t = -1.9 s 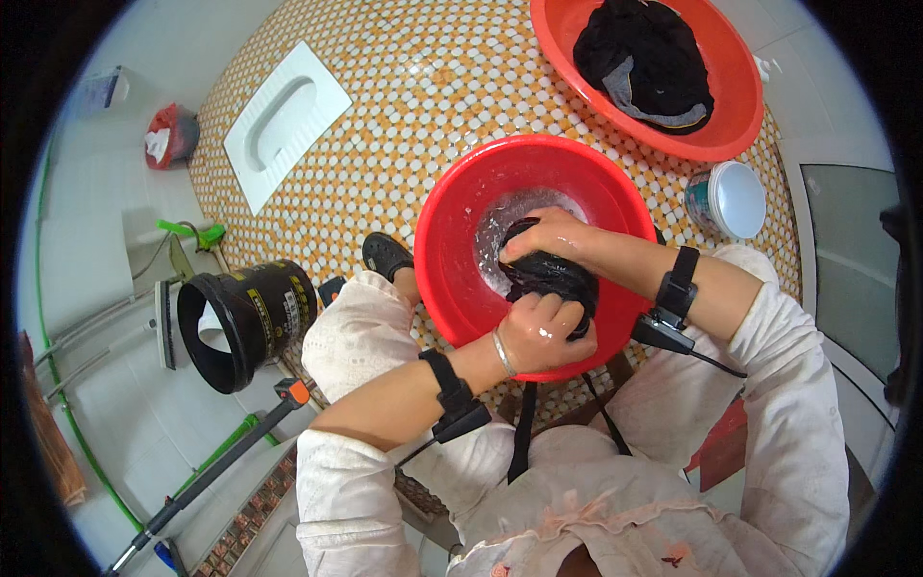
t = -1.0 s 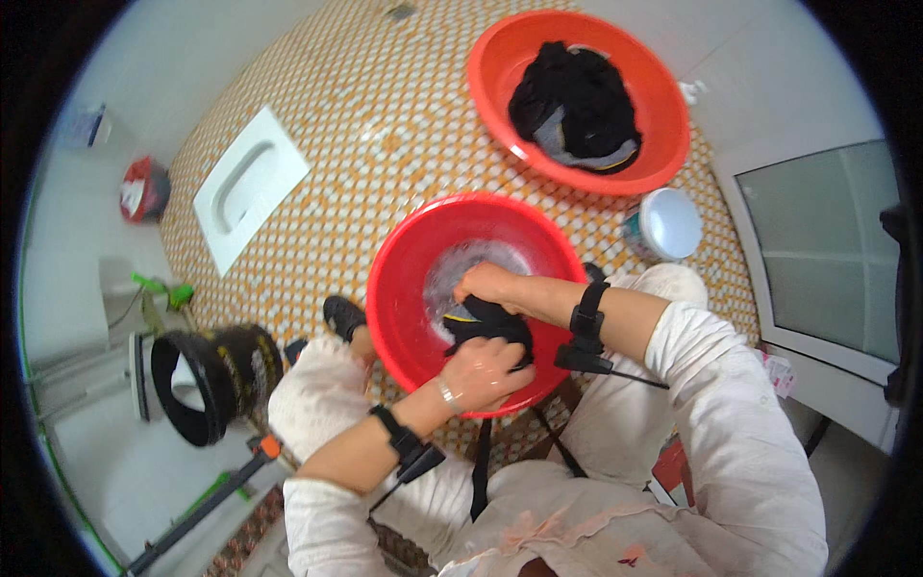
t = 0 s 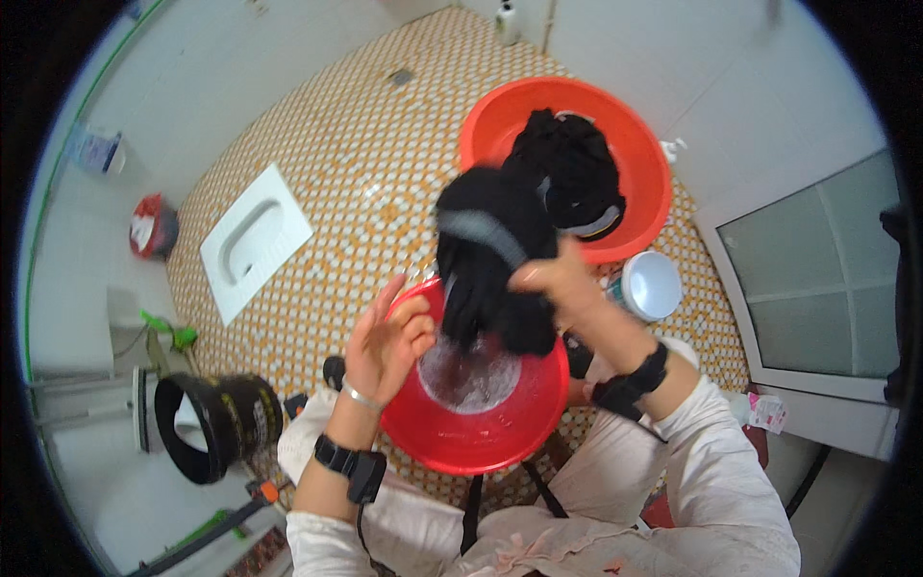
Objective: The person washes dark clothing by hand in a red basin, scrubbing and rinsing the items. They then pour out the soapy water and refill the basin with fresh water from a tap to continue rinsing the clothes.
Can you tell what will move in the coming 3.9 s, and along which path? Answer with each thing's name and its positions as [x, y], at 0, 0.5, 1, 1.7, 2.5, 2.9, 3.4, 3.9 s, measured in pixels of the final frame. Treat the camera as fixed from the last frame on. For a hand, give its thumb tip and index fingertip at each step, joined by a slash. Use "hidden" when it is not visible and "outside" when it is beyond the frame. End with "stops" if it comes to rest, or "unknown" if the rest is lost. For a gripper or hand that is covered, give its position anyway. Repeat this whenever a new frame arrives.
red plastic bucket: [473, 389] [473, 389] [473, 389] [463, 369] [467, 372] [478, 369] [422, 343] [387, 329]
black garment with grey band: [495, 260] [538, 193] hidden hidden hidden hidden hidden hidden
left hand: [366, 305]/[402, 276] [383, 317]/[390, 306] [351, 340]/[348, 325] [343, 334]/[347, 319] [391, 315]/[390, 304] [422, 308]/[423, 301] [403, 309]/[407, 299] [378, 293]/[374, 282]
right hand: [514, 285]/[512, 229] [565, 207]/[567, 186] [467, 416]/[463, 411] [466, 394]/[468, 374] [558, 374]/[563, 346] [564, 413]/[542, 408] [512, 394]/[510, 384] [435, 287]/[429, 284]

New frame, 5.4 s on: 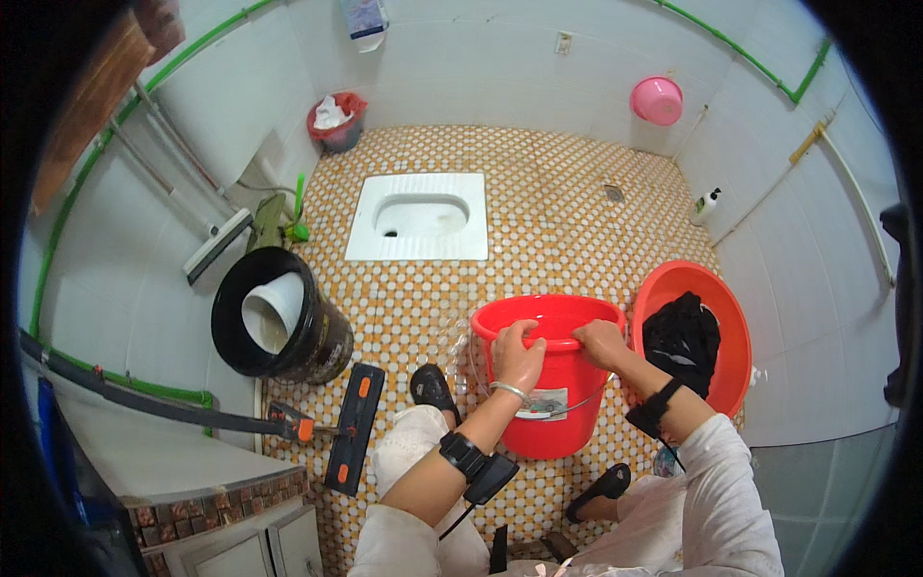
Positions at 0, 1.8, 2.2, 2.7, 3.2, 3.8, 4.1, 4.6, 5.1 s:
red plastic bucket: [548, 375] [526, 355] [533, 339] [519, 318] [519, 316] [535, 342] [550, 349] [604, 381] [652, 311]
left hand: [538, 341]/[531, 325] [541, 324]/[535, 311] [529, 317]/[525, 303] [507, 315]/[502, 301] [500, 312]/[497, 300] [510, 321]/[504, 310] [496, 333]/[493, 340] [549, 345]/[547, 340] [591, 319]/[590, 299]
right hand: [584, 345]/[582, 344] [540, 291]/[534, 292] [503, 282]/[503, 283] [485, 258]/[485, 258] [473, 262]/[475, 262] [496, 282]/[499, 283] [539, 322]/[542, 323] [631, 376]/[632, 377] [691, 361]/[687, 352]

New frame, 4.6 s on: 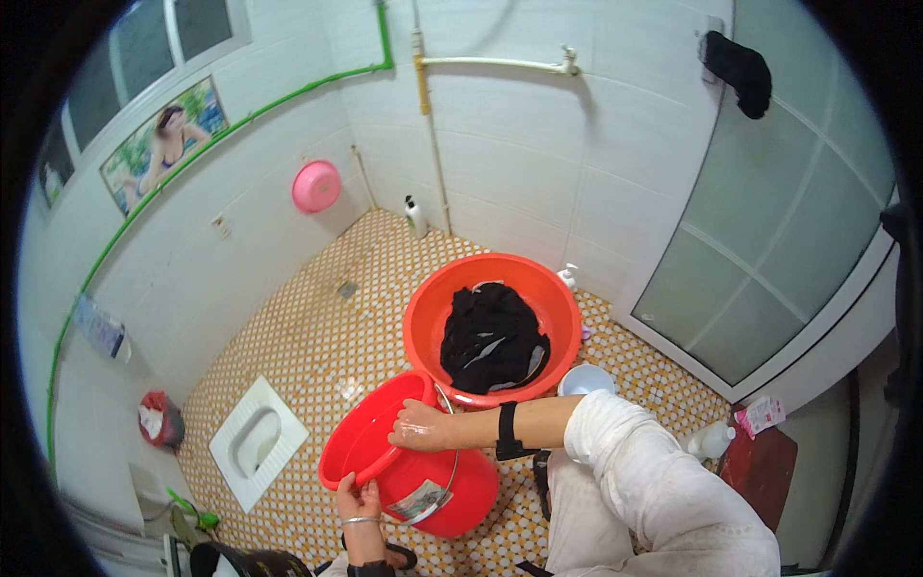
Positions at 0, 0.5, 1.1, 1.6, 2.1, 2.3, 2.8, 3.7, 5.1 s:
red plastic bucket: [404, 459] [375, 390] [400, 282] [501, 179] [545, 135] [546, 141] [531, 152] [547, 158] [426, 219]
white tap handle: [571, 59] [571, 59] [571, 59] [571, 74] [579, 97] [581, 107] [580, 157] [585, 123] [571, 57]
left hand: [349, 473]/[348, 471] [332, 447]/[324, 434] [330, 302]/[328, 295] [473, 187]/[462, 182] [519, 144]/[504, 142] [524, 147]/[509, 143] [522, 161]/[508, 155] [534, 169]/[521, 164] [389, 312]/[368, 306]
right hand: [409, 441]/[411, 441] [448, 377]/[442, 373] [582, 108]/[588, 109] [561, 70]/[571, 75] [582, 83]/[577, 75] [586, 90]/[581, 84] [543, 193]/[539, 191] [597, 101]/[591, 97] [489, 161]/[482, 150]

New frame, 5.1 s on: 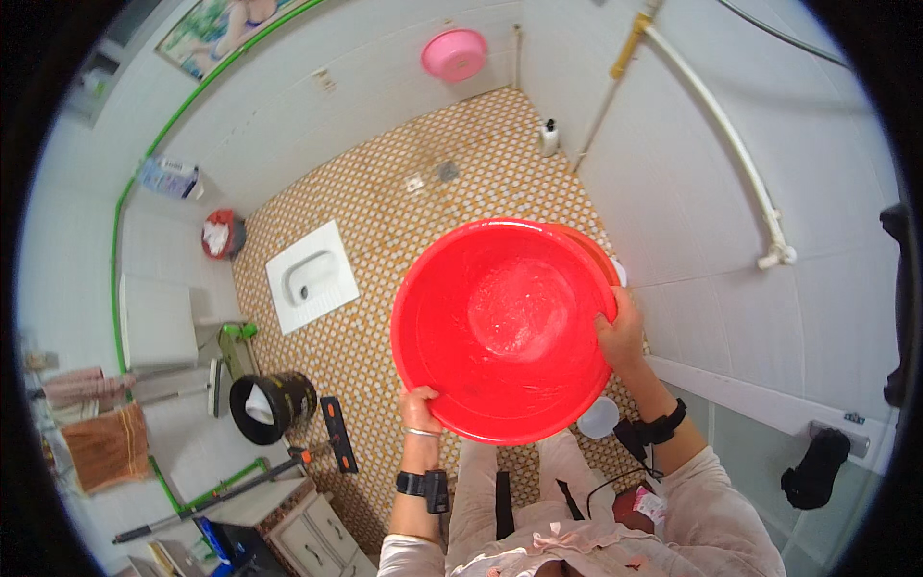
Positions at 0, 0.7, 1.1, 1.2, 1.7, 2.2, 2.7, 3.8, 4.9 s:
red plastic bucket: [505, 332] [426, 340] [448, 326] [442, 319] [418, 332] [457, 341] [378, 353] [388, 348] [403, 350]
wide orange-red basin: [594, 257] [594, 257] [594, 257] [594, 257] [594, 257] [594, 257] [594, 257] [594, 257] [541, 304]
left hand: [438, 389]/[429, 360] [417, 349]/[413, 342] [412, 394]/[412, 389] [411, 398]/[412, 393] [423, 374]/[417, 367] [405, 392]/[399, 377] [331, 400]/[325, 395] [350, 380]/[347, 375] [398, 401]/[403, 404]
right hand: [598, 310]/[606, 286] [454, 375]/[449, 366] [506, 336]/[496, 326] [508, 336]/[498, 323] [446, 368]/[440, 361] [642, 296]/[659, 276] [785, 250]/[794, 240] [645, 350]/[650, 341] [544, 387]/[544, 383]

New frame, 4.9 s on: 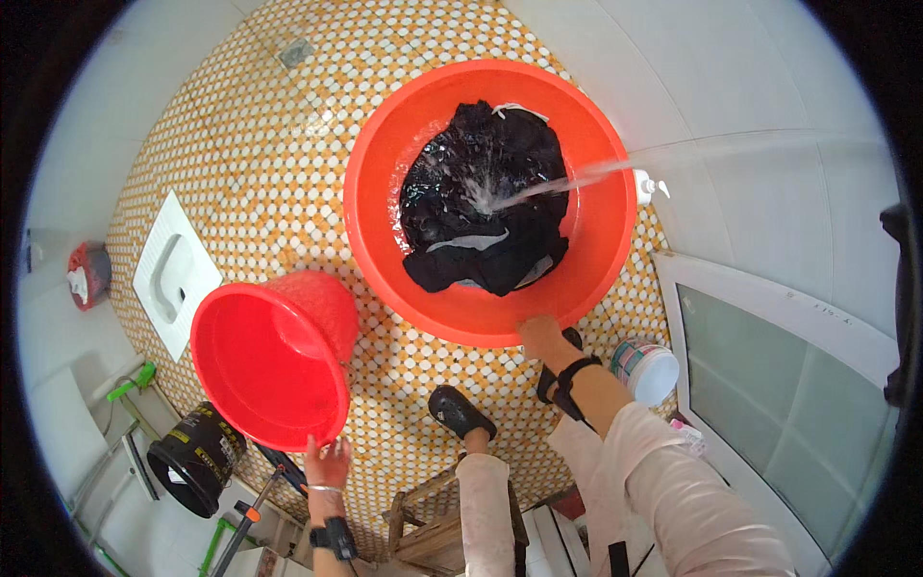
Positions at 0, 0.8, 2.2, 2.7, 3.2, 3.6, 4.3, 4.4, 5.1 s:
wide orange-red basin: [490, 203] [492, 240] [493, 265] stops
pile of dark clothes: [485, 199] [485, 199] [481, 267] [486, 278] [490, 273] [490, 273] [490, 273] [490, 273] [498, 266]
left hand: [307, 433]/[318, 431] [398, 475]/[397, 465] [432, 482]/[434, 471] [436, 483]/[438, 473] [416, 511]/[419, 500] outside outside [393, 479]/[405, 461] [490, 265]/[489, 260]
right hand: [528, 336]/[526, 328] [502, 378]/[498, 357] [515, 267]/[524, 241] [523, 272]/[530, 251] [579, 333]/[575, 316] [720, 423]/[716, 400] [657, 351]/[657, 331] [625, 329]/[627, 309] [538, 223]/[530, 197]

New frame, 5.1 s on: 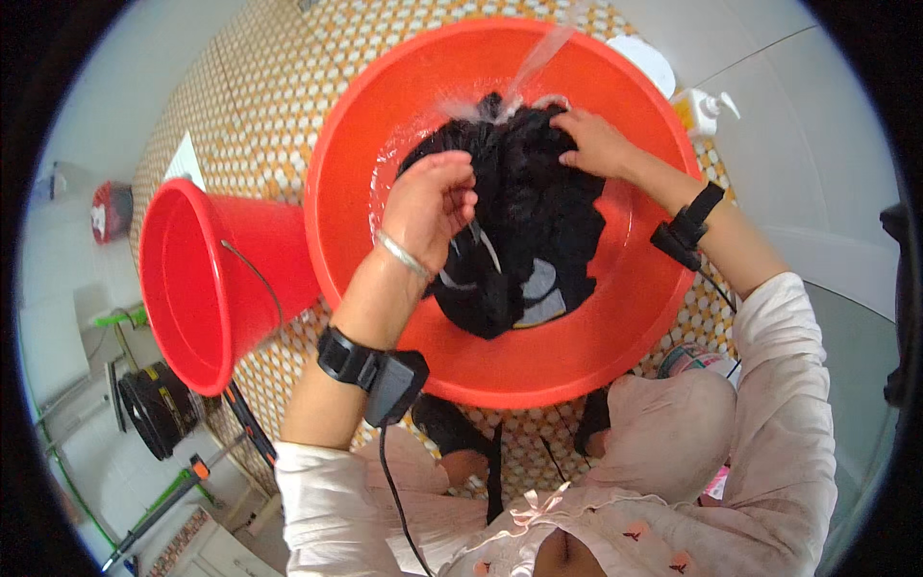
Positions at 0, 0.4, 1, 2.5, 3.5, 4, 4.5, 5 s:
white plastic jug: hidden hidden hidden hidden [659, 497] [652, 494] [675, 512] [696, 515]
left hand: [465, 171]/[466, 165] [477, 197]/[479, 192] [475, 217]/[472, 204] unknown
right hand: [565, 157]/[554, 123] [563, 177]/[538, 138] [574, 217]/[565, 205] [453, 561]/[449, 556] [675, 532]/[685, 524] [655, 535]/[670, 534] [686, 551]/[697, 546] [707, 550]/[717, 546]

